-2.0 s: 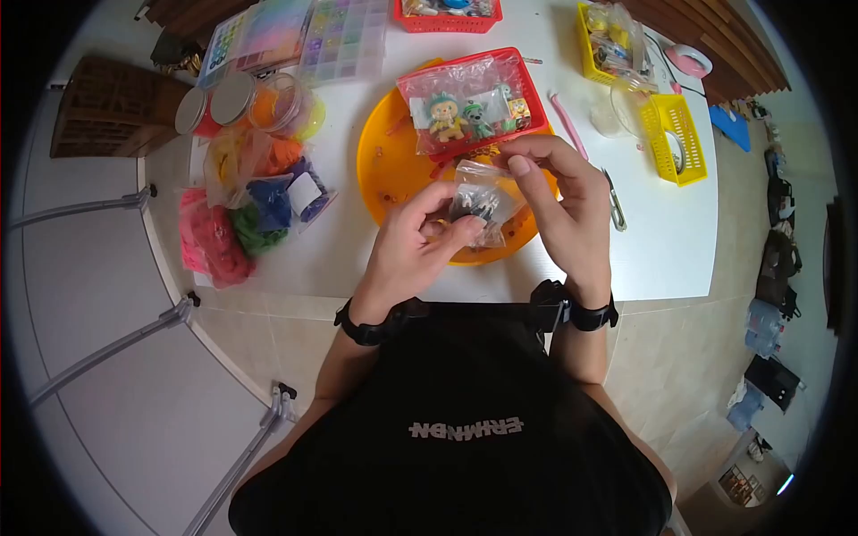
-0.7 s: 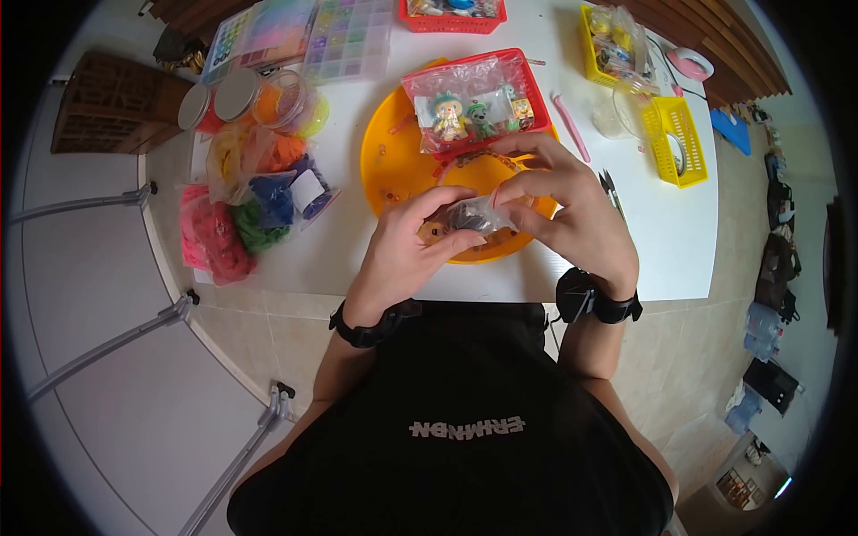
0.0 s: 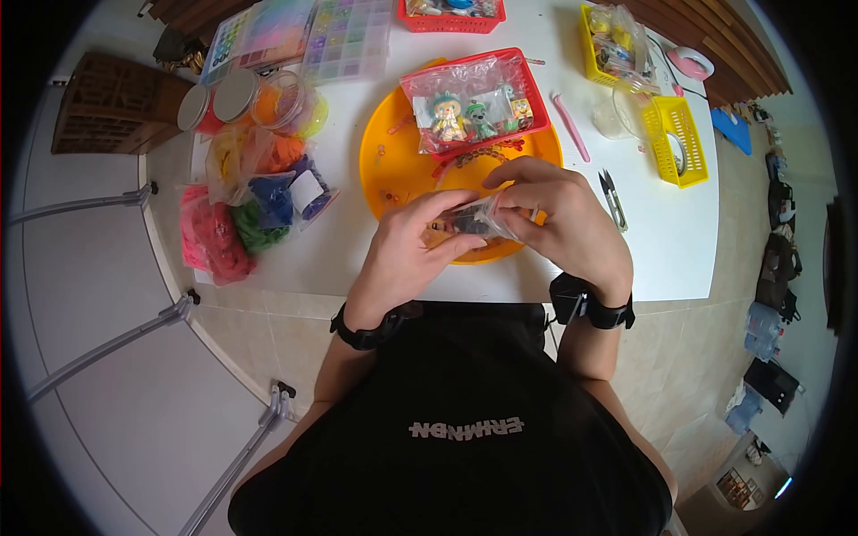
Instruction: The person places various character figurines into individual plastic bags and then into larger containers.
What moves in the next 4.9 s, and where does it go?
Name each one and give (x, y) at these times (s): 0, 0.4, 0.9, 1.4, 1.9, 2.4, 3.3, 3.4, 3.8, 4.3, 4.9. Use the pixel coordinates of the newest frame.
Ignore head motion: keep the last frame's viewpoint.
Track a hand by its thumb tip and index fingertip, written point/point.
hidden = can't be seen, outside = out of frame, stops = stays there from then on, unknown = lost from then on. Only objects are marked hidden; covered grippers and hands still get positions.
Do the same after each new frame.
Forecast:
black-haired figurine in red shirt: (464, 218) (470, 210) (490, 198) (542, 150) (489, 196) (484, 193) (475, 197) (473, 200) (471, 207) (474, 216) (475, 219)
small clear zip bag: (476, 218) (477, 211) (474, 204) (476, 183) (481, 159) stops
left hand: (478, 241)/(469, 195) (476, 232)/(464, 188) (450, 221)/(446, 205) (445, 213)/(439, 195) (471, 230)/(469, 190) (468, 226)/(465, 188) (466, 237)/(451, 160) (468, 242)/(454, 158) (457, 252)/(452, 161) (461, 260)/(459, 170) (464, 267)/(460, 171)
right hand: (507, 218)/(503, 208) (509, 208)/(507, 195) (528, 193)/(525, 178) (575, 148)/(575, 147) (513, 164)/(505, 162) (511, 159)/(496, 157) (519, 190)/(489, 157) (508, 200)/(484, 156) (488, 256)/(478, 158) (490, 259)/(482, 168) (492, 267)/(482, 172)

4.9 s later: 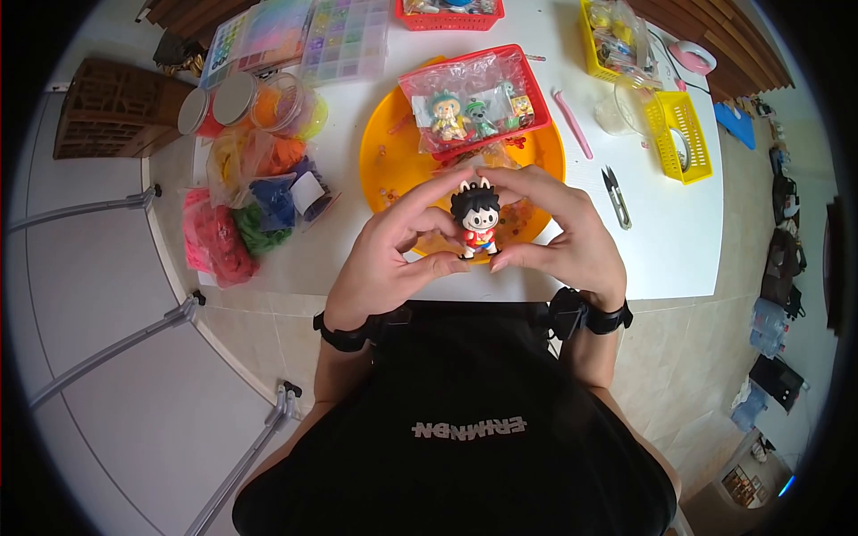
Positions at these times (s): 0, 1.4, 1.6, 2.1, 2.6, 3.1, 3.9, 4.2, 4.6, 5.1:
black-haired figurine in red shirt: (477, 220) (476, 219) (476, 218) (476, 210) (473, 213) (473, 211) (472, 214) (476, 217) (472, 213) (466, 207)
left hand: (467, 267)/(462, 170) (464, 264)/(464, 176) (463, 264)/(461, 171) (465, 257)/(456, 165) (461, 254)/(455, 173) (468, 257)/(455, 173) (469, 247)/(461, 171) (474, 263)/(470, 181) (477, 261)/(457, 172) (464, 231)/(450, 167)
right hand: (495, 267)/(483, 172) (496, 261)/(486, 176) (492, 267)/(484, 175) (492, 256)/(487, 167) (490, 256)/(483, 172) (490, 253)/(483, 167) (489, 257)/(485, 175) (488, 251)/(484, 174) (486, 251)/(481, 170) (483, 242)/(477, 167)

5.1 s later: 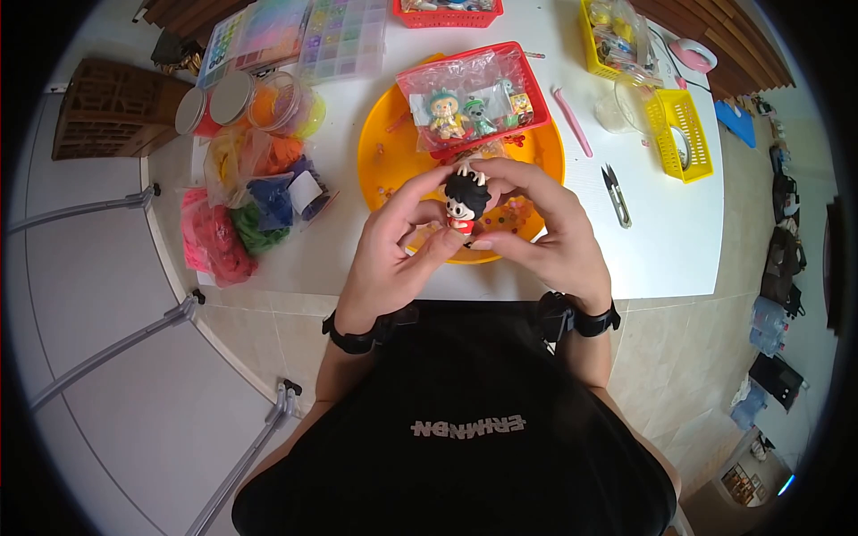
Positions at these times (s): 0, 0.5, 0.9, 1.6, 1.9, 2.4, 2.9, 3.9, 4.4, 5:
left hand: (462, 231)/(448, 167) (448, 212)/(477, 180) (436, 206)/(480, 184) (455, 213)/(473, 196) (461, 216)/(483, 199) (455, 216)/(477, 197) (449, 211)/(469, 186) (456, 218)/(472, 193) (452, 215)/(468, 190) (456, 213)/(446, 169)
right hand: (481, 242)/(474, 167) (488, 202)/(475, 171) (494, 202)/(481, 179) (465, 218)/(476, 182) (476, 204)/(483, 187) (484, 197)/(477, 189) (487, 193)/(471, 178) (477, 197)/(474, 185) (473, 194)/(470, 182) (483, 184)/(462, 159)

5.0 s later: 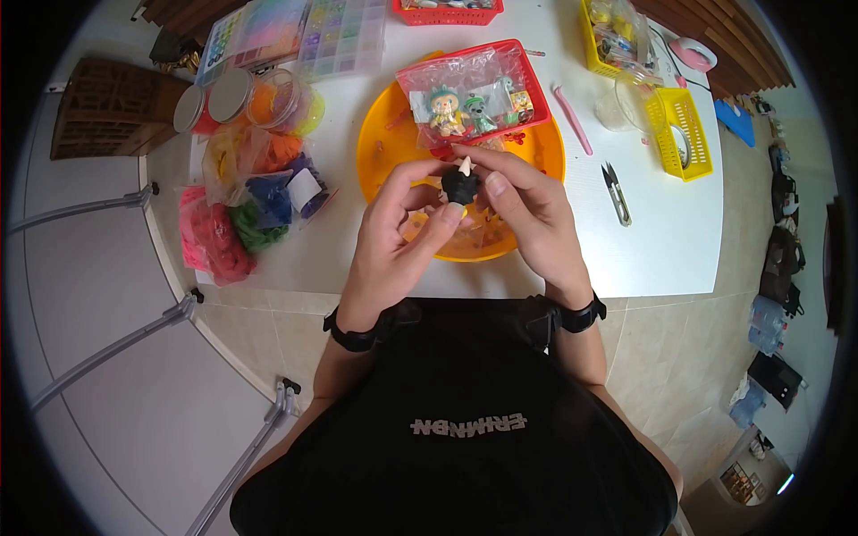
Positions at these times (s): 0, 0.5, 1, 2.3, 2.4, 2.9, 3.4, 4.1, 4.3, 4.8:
black-haired figurine in red shirt: (460, 193) (479, 199) (477, 195) (489, 177) (488, 176) (516, 156) (474, 193) (451, 198) (449, 206) (468, 228)
small clear zip bag: (475, 151) (475, 151) (475, 151) (469, 201) (472, 205) (476, 198) (469, 197) (454, 195) (449, 196) (473, 211)
left hand: (457, 211)/(446, 166) (477, 219)/(462, 186) (467, 209)/(458, 186) (473, 215)/(454, 161) (490, 226)/(463, 155) (500, 222)/(465, 155) (501, 219)/(460, 154) (491, 210)/(438, 154) (490, 210)/(436, 146) (445, 183)/(447, 178)
right hand: (484, 182)/(463, 156) (499, 169)/(475, 167) (502, 165)/(482, 165) (504, 153)/(494, 160) (504, 151)/(490, 157) (539, 145)/(530, 137) (485, 198)/(498, 178) (477, 211)/(478, 185) (479, 211)/(485, 192) (507, 168)/(509, 157)

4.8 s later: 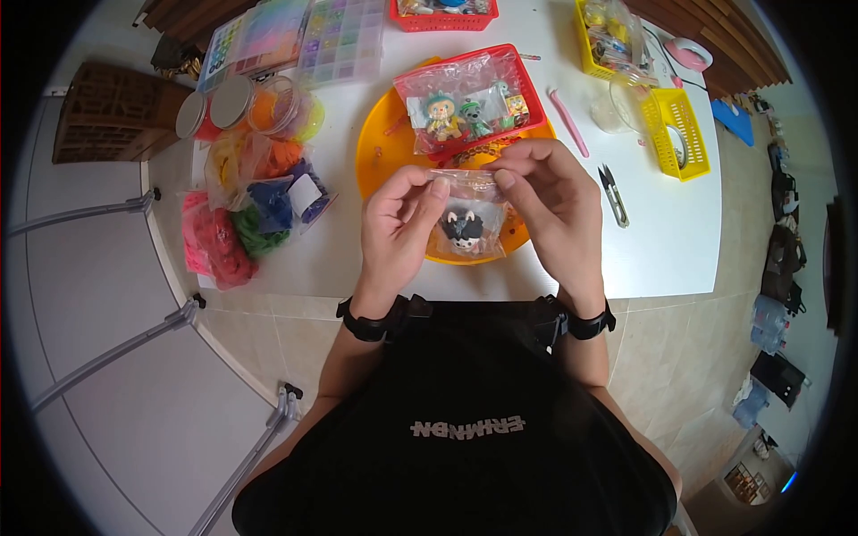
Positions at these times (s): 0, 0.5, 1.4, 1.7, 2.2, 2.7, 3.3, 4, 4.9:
black-haired figurine in red shirt: (464, 230) (458, 230) (470, 239) (463, 239) (468, 237) (453, 234) (455, 219) (497, 102) (496, 103)
small clear zip bag: (468, 213) (462, 210) (474, 221) (467, 223) (469, 227) (454, 220) (465, 205) (494, 82) (495, 86)
left hand: (441, 187)/(444, 182) (432, 176)/(435, 174) (450, 191)/(448, 188) (444, 193)/(440, 190) (454, 197)/(453, 188) (433, 185)/(437, 182) (430, 176)/(440, 181) (398, 168)/(401, 144) (407, 149)/(409, 128)
right hand: (502, 171)/(503, 160) (496, 171)/(490, 177) (487, 183)/(483, 183) (479, 190)/(474, 181) (477, 199)/(471, 192) (480, 190)/(476, 191) (454, 233)/(455, 187) (498, 89)/(514, 85) (540, 67)/(543, 66)

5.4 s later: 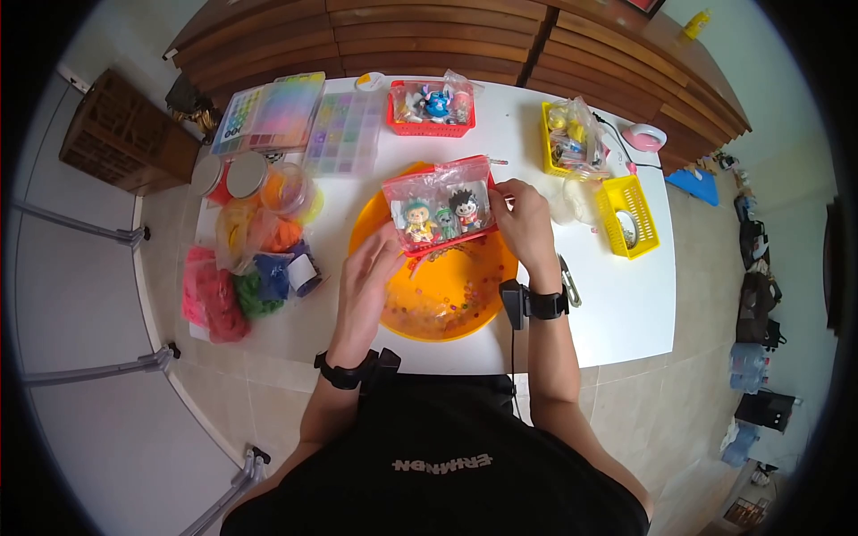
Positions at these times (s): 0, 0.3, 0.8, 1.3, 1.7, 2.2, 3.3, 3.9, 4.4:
black-haired figurine in red shirt: (465, 209) (470, 197) (521, 138) (520, 123) (507, 122) hidden (504, 127) stops
small clear zip bag: (465, 194) (470, 183) (529, 128) (529, 120) (514, 119) hidden (511, 125) stops
red basket with bagged green and yellow figurines: (442, 206) (445, 194) (507, 122) (514, 115) (505, 119) (500, 114) (508, 122) stops
blue Stitch figurine: (437, 105) (437, 105) (437, 105) (437, 105) (437, 105) (437, 105) (434, 212) (444, 276) (434, 271)
left hand: (394, 235)/(402, 222) (378, 224)/(392, 207) (379, 223)/(396, 206) (368, 234)/(388, 217) (366, 244)/(382, 225) (364, 243)/(381, 233) (407, 259)/(405, 232) (434, 294)/(429, 249) (424, 290)/(414, 244)
right hand: (496, 190)/(499, 189) (504, 179)/(508, 189) (548, 155)/(551, 148) (530, 140)/(540, 147) (518, 137)/(530, 144) (498, 122)/(519, 110) (443, 234)/(439, 192) (464, 279)/(463, 245) (447, 305)/(455, 256)

